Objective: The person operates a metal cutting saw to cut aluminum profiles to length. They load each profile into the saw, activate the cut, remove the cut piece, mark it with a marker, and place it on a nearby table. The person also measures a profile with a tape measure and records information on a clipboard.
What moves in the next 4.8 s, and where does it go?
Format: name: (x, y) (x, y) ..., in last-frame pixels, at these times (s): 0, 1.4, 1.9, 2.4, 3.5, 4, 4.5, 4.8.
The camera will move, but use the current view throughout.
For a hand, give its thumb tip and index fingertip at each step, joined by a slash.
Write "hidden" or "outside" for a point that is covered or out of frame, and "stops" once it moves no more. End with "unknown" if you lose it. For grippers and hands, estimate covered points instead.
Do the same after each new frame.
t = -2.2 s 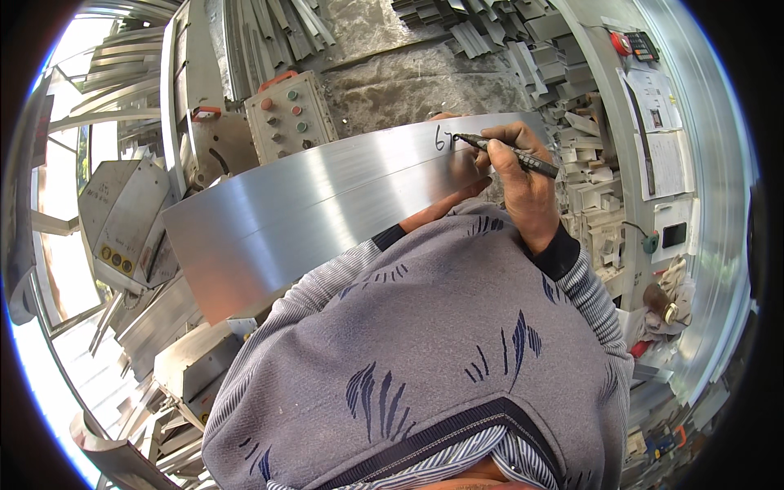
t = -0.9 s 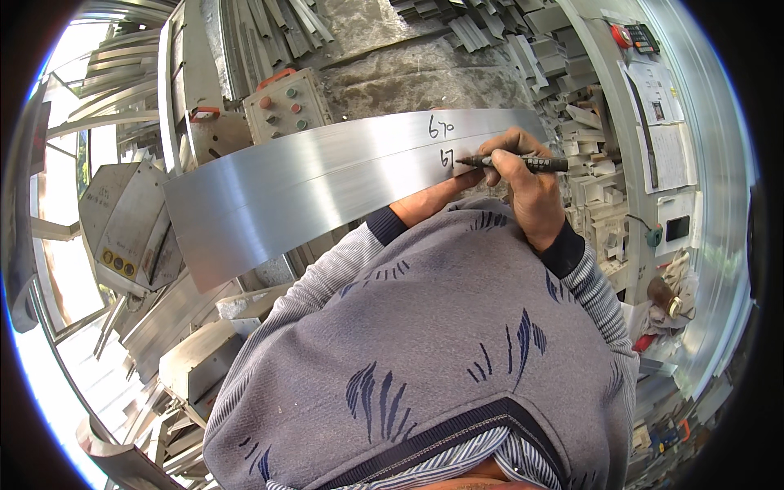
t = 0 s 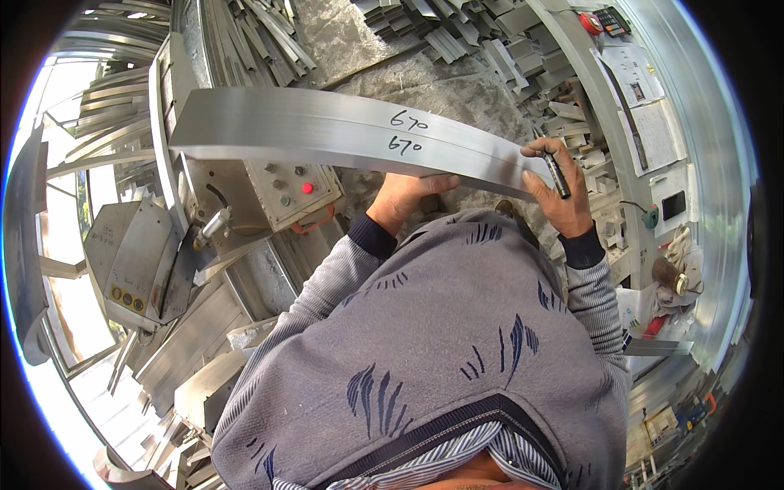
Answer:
pair of aluminum profiles marked 670: (380, 135) (649, 358) (659, 346) (661, 346) (659, 349) stops
black marker: (555, 173) (624, 379) (643, 357) (642, 357) (639, 361) (680, 324) (652, 255) (627, 242)
left hand: (455, 182)/(453, 154) (560, 200)/(573, 194) (578, 206)/(587, 197) (585, 208)/(592, 198) (580, 217)/(587, 208) (591, 178)/(593, 186) (607, 172)/(614, 185) (599, 189)/(598, 201)
right hand: (527, 173)/(532, 147) (631, 359)/(627, 374) (647, 342)/(643, 361) (647, 338)/(643, 361) (641, 342)/(639, 370) (685, 306)/(689, 299) (647, 245)/(646, 233) (624, 233)/(620, 224)

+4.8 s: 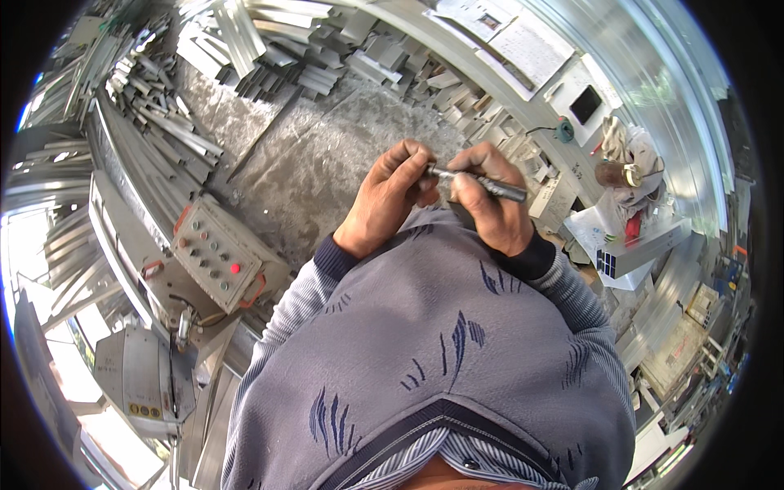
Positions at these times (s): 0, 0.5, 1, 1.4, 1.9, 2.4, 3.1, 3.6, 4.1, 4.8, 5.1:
black marker: (480, 183) (433, 194) (393, 178) (357, 113) (322, 71) (367, 37) (371, 48) stops
thin pale pen: (556, 91) (556, 91) (556, 91) (556, 91) (556, 91) (572, 82) (561, 69) (555, 74) (560, 74) (559, 83) (558, 84)
left hand: (417, 152)/(427, 162) (394, 162)/(393, 174) (365, 140)/(373, 163) (321, 88)/(327, 106) (304, 40)/(316, 59) outside/(356, 22) (354, 12)/(359, 34) (347, 19)/(354, 43) (349, 17)/(356, 40) stops
right hand: (461, 178)/(458, 170) (421, 201)/(428, 186) (395, 187)/(405, 183) (436, 101)/(424, 101) (544, 104)/(549, 117) (564, 85)/(564, 88) (560, 69)/(557, 72) (555, 72)/(550, 76) (558, 76)/(554, 77) (558, 84)/(554, 85) (557, 85)/(556, 86)

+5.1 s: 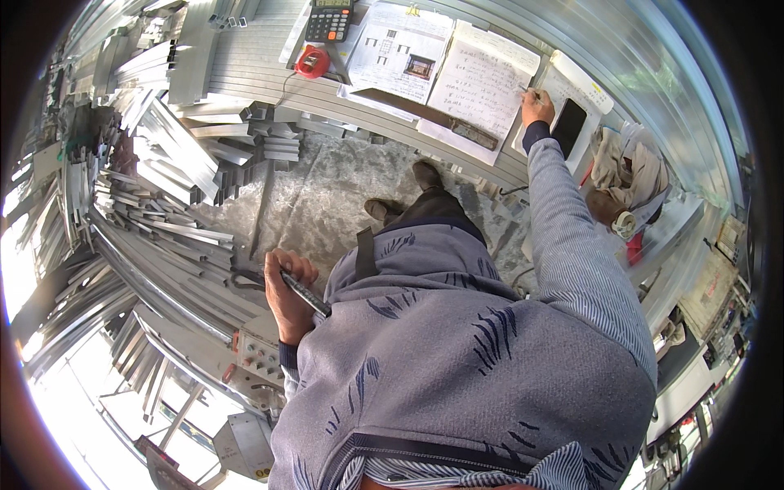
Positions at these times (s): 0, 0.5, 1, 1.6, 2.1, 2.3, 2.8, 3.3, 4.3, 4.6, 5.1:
black marker: (304, 292) (307, 292) (310, 293) (317, 295) (326, 297) (325, 278) (342, 324) (337, 336) (223, 274) (196, 276) (185, 274)
thin pale pen: (529, 92) (539, 105) (542, 110) (529, 108) hidden hidden hidden hidden hidden hidden hidden
long aluminum profile: hidden hidden hidden hidden hidden hidden (219, 377) (219, 377) (219, 377) (203, 363) (204, 371)
right hand: (528, 91)/(528, 89) (532, 109)/(537, 97) (526, 126)/(537, 114) (512, 133)/(521, 113) (491, 131)/(498, 109) (429, 161)/(421, 138) (354, 321)/(320, 319) (342, 334)/(328, 338) (226, 276)/(224, 276) (200, 279)/(199, 278) (186, 275)/(187, 276)

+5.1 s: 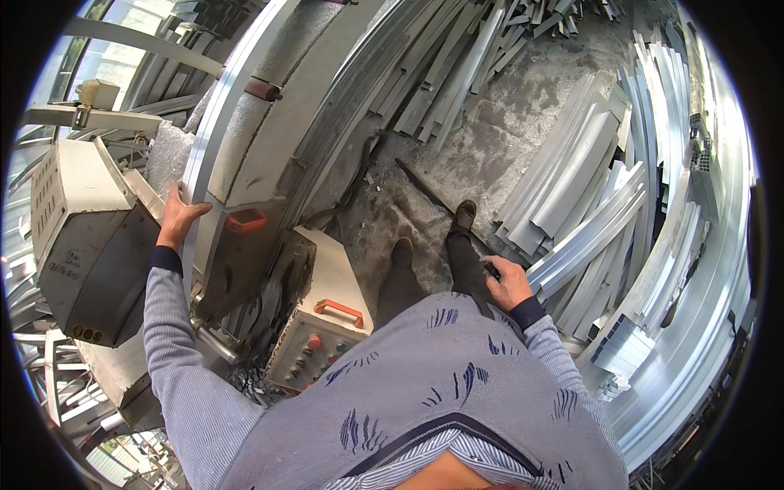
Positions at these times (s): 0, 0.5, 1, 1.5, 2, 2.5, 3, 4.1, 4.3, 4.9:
black marker: (492, 271) (509, 154) (497, 125) (488, 100) (493, 73) (475, 75) (447, 65) hidden hidden hidden
long aluminum profile: (227, 86) (436, 93) (511, 77) (485, 73) (483, 76) (468, 83) (463, 71) hidden hidden hidden
pair of short aluminum tubes: hidden hidden hidden hidden hidden hidden hidden (490, 2) outside outside
left hand: (207, 208)/(187, 185) (401, 250)/(372, 212) (465, 160)/(448, 153) (425, 188)/(405, 180) (455, 174)/(426, 164) (477, 205)/(439, 190) (471, 200)/(435, 182) (450, 193)/(426, 178) (439, 182)/(424, 174) (405, 205)/(392, 208)
right hand: (490, 276)/(484, 261) (497, 163)/(484, 143) (494, 94)/(480, 103) (475, 86)/(477, 91) (476, 69)/(481, 76) (460, 76)/(482, 81) (432, 65)/(448, 69) (492, 15)/(489, 23) (508, 6)/(503, 13) outside

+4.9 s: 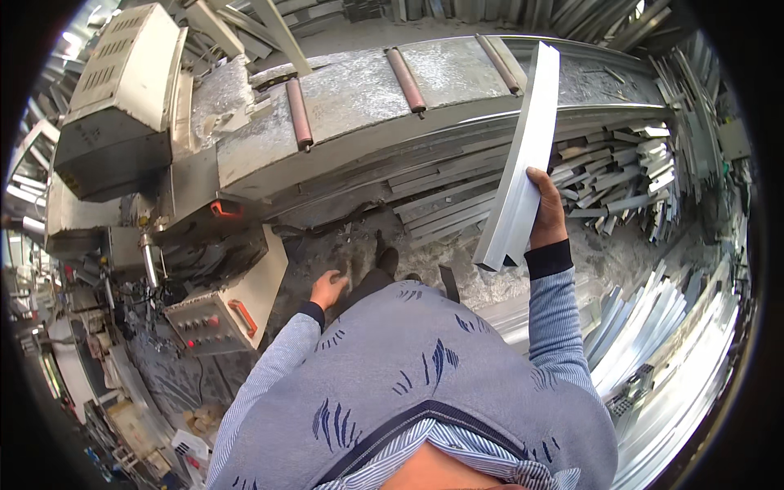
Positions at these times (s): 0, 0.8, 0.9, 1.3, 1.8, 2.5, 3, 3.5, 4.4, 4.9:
black marker: hidden (389, 206) (389, 207) (358, 224) (372, 217) (391, 208) (459, 394) (390, 412) (318, 448) (249, 425)
pair of short aluminum tubes: (524, 159) (366, 156) (366, 155) (332, 163) (329, 165) (326, 142) (322, 164) stops
left hand: (346, 280)/(337, 273) (326, 352)/(320, 351) (322, 348)/(317, 347) (359, 242)/(352, 226) (363, 236)/(341, 227) (345, 196)/(336, 187) (310, 203)/(339, 215) (325, 302)/(327, 307) (326, 351)/(327, 349) (298, 355)/(306, 352)
right hand: (530, 171)/(515, 171) (398, 165)/(379, 172) (399, 165)/(379, 170) (382, 173)/(357, 187) (383, 185)/(368, 192) (380, 177)/(374, 179) (468, 378)/(465, 378) (386, 405)/(392, 402) (317, 445)/(320, 442) (253, 423)/(251, 418)

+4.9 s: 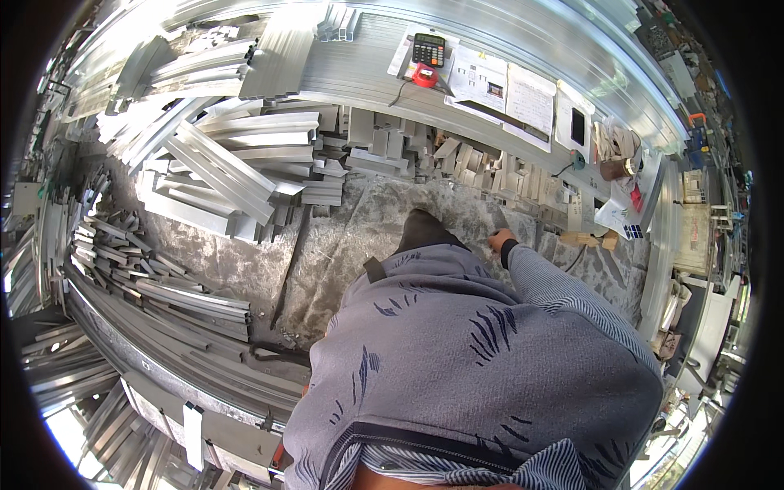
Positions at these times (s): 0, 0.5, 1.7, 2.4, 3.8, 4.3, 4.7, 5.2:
black marker: (495, 235) (536, 178) hidden hidden hidden hidden hidden hidden
green tape measure: (578, 160) (578, 160) (475, 159) (366, 318) (169, 316) (171, 427) (178, 434) (182, 421)
left hand: (343, 307)/(340, 301) (384, 282)/(377, 274) (431, 202)/(413, 194) (382, 309)/(360, 292) (203, 436)/(214, 425) (203, 432)/(193, 415) (200, 427)/(194, 410) (201, 431)/(193, 408)
right hand: (484, 238)/(486, 242) (531, 179)/(536, 178) (451, 195)/(442, 162) (391, 307)/(349, 292) (181, 283)/(192, 282) (174, 394)/(179, 385) (181, 402)/(184, 393) (190, 394)/(191, 383)

